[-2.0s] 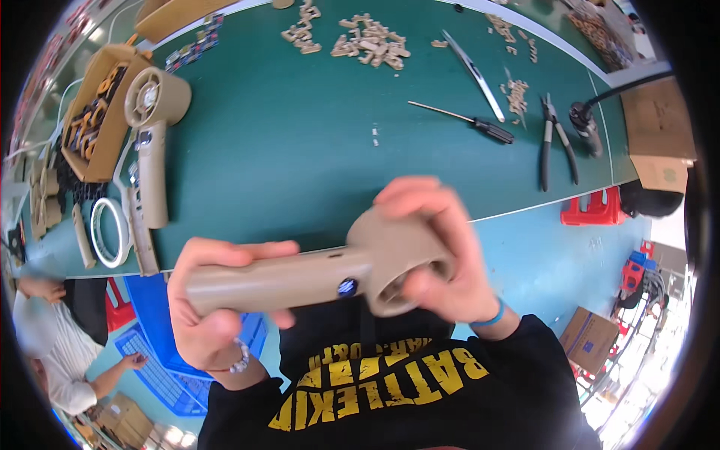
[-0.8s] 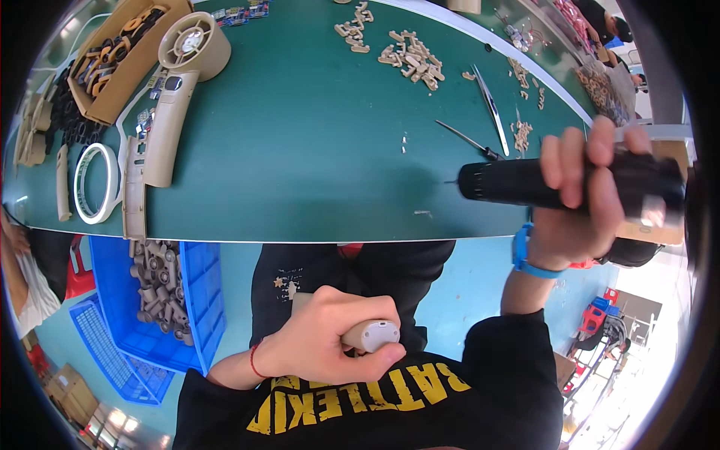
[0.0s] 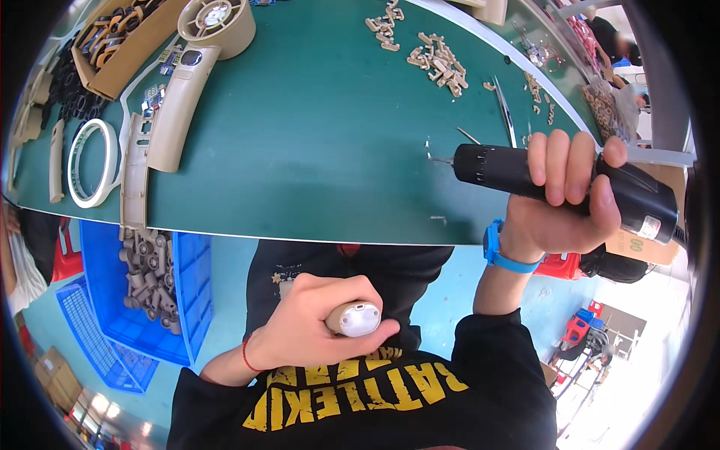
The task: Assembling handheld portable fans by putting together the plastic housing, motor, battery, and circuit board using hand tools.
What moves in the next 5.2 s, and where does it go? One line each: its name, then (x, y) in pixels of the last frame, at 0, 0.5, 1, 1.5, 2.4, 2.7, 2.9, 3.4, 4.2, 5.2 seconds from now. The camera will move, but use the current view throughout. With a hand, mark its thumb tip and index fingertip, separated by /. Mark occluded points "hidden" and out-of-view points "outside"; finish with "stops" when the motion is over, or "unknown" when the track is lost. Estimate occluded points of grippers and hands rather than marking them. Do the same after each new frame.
beige handheld fan: (351, 318) (374, 277) (388, 253) (370, 258) (282, 286) (279, 286) (289, 292) (289, 268) (287, 276) (326, 299)
black electric screwdriver: (562, 183) (544, 263) (545, 281) (546, 305) (559, 250) (510, 266) (484, 284) (485, 306) (514, 278) (491, 258)
left hand: (388, 331)/(373, 321) (414, 286)/(425, 245) (423, 262)/(414, 258) (418, 268)/(413, 260) (331, 280)/(327, 258) (318, 276)/(309, 273) (325, 287)/(314, 278) (322, 274)/(308, 261) (346, 288)/(323, 247) (357, 320)/(360, 267)
right hand: (605, 191)/(615, 142) (633, 268)/(635, 244) unknown

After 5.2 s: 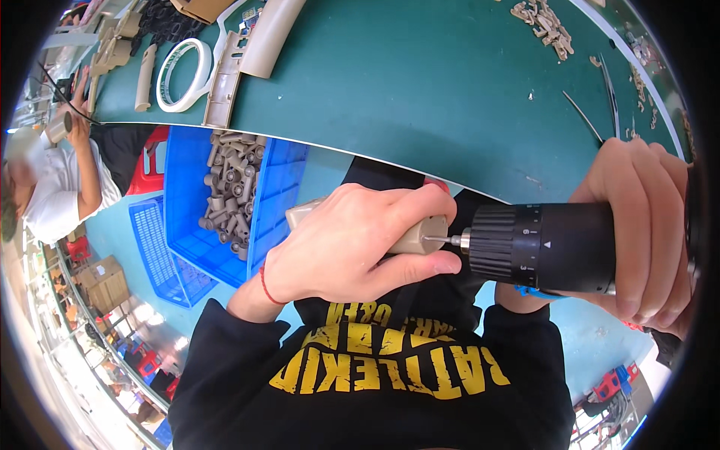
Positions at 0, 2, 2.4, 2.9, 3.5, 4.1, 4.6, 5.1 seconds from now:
beige handheld fan: (399, 236) (414, 257) (413, 240) (416, 208) (420, 228) (427, 231) (361, 218) (377, 229)
black electric screwdriver: (579, 249) (594, 273) (644, 177) (646, 208) (630, 247) (617, 247) (571, 236) (562, 251)
left hand: (425, 269)/(444, 212) (436, 287)/(452, 237) (437, 240)/(426, 252) (473, 218)/(478, 174) (477, 224)/(492, 206) (475, 253)/(479, 197) (405, 226)/(399, 211) (424, 235)/(409, 219)

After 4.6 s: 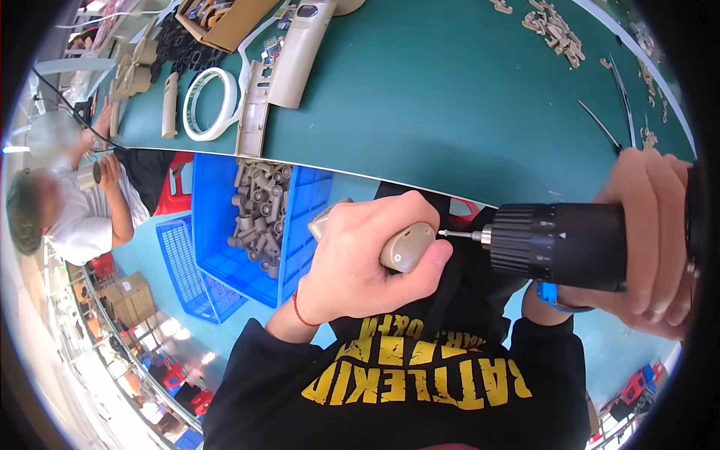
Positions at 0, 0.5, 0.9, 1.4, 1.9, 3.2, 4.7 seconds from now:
beige handheld fan: (394, 245) (404, 255) (416, 263) (396, 258) (447, 221) (500, 194) (670, 268)
black electric screwdriver: (591, 246) (584, 261) (588, 268) (670, 261) hidden hidden hidden
left hand: (435, 251)/(429, 237) (453, 257)/(439, 243) (465, 262)/(449, 254) (448, 267)/(437, 279) (325, 82)/(353, 151) (508, 208)/(522, 194) (542, 167)/(555, 166)

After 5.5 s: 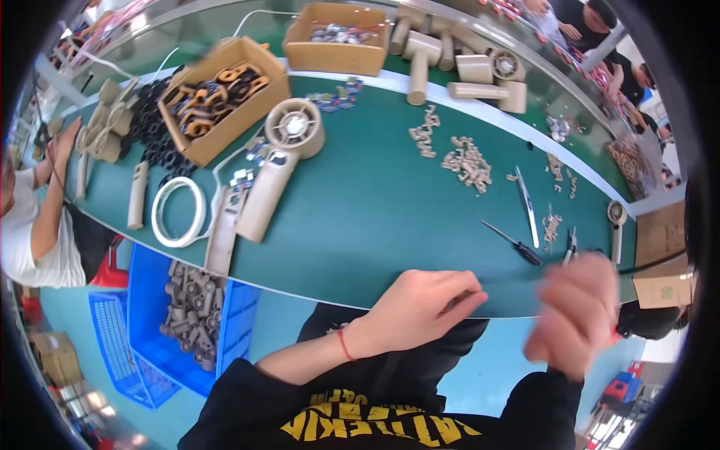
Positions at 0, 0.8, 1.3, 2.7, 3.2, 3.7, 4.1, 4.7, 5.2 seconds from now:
beige handheld fan: (279, 163) (272, 165) (322, 290) (393, 371) (400, 374) stops
black electric screwdriver: (595, 241) (595, 241) (595, 241) (526, 300) (511, 340) (486, 352) (500, 359) (492, 354) (501, 348)
left hand: (478, 299)/(473, 296) (475, 322)/(459, 322) (242, 303)/(287, 215) (421, 390)/(400, 371) (427, 388)/(407, 372) (429, 368)/(418, 362) (426, 367)/(417, 360) (421, 362)/(411, 358) (421, 364)/(411, 360)
right hand: (549, 293)/(541, 286) (292, 153)/(294, 97) (401, 351)/(417, 291) (671, 301)/(635, 232) (622, 325)/(602, 295) (576, 371)/(570, 362) (584, 363)/(587, 360) (585, 351)/(582, 359) (605, 289)/(586, 308)

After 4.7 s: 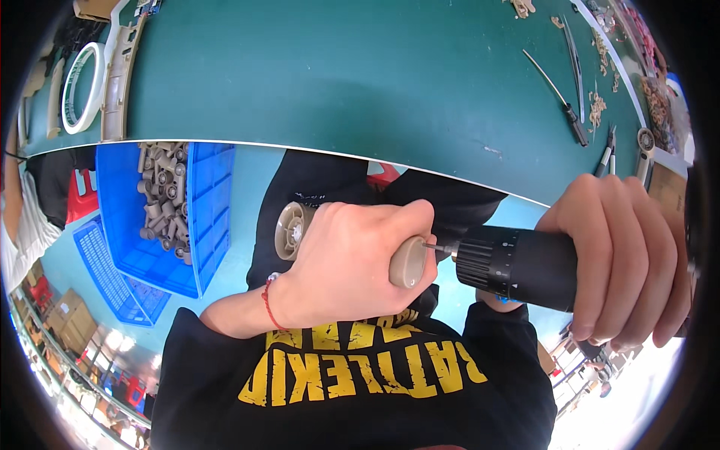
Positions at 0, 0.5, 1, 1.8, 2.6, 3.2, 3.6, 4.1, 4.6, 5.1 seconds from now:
beige handheld fan: (394, 256) (397, 257) (440, 173) (429, 226) (428, 232) (426, 231) (389, 266) (392, 282) (398, 293) (396, 297)
black electric screwdriver: (559, 271) (571, 265) (622, 162) (617, 274) (600, 279) (597, 279) (608, 263) (537, 269) (545, 292) (545, 293)
left hand: (425, 251)/(412, 244) (425, 253)/(411, 245) (516, 211)/(487, 91) (461, 228)/(456, 220) (450, 218)/(440, 222) (447, 220)/(437, 218) (410, 303)/(432, 257) (417, 308)/(421, 278) (420, 318)/(418, 283) (416, 318)/(416, 286)

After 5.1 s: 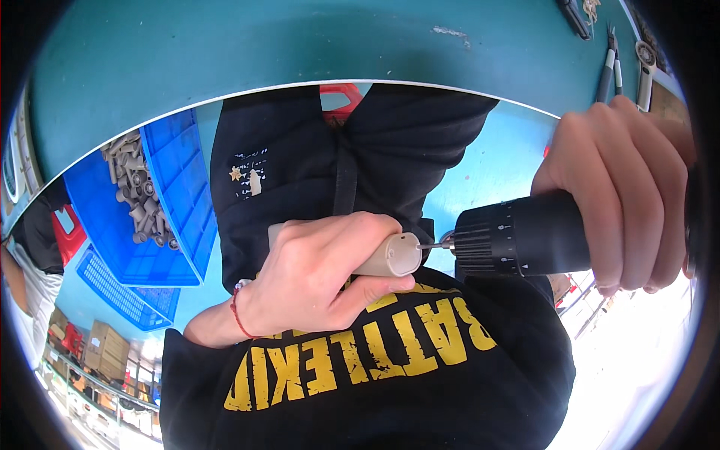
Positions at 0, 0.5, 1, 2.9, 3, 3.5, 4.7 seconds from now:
beige handheld fan: (371, 256) (376, 256) (379, 256) (474, 127) (410, 202) (70, 82) (239, 50)
black electric screwdriver: (562, 233) (570, 233) (587, 226) hidden hidden hidden hidden
left hand: (401, 279)/(393, 240) (410, 285)/(392, 242) (413, 282)/(395, 237) (527, 167)/(535, 77) (458, 243)/(490, 156) (290, 98)/(218, 45) (164, 95)/outside

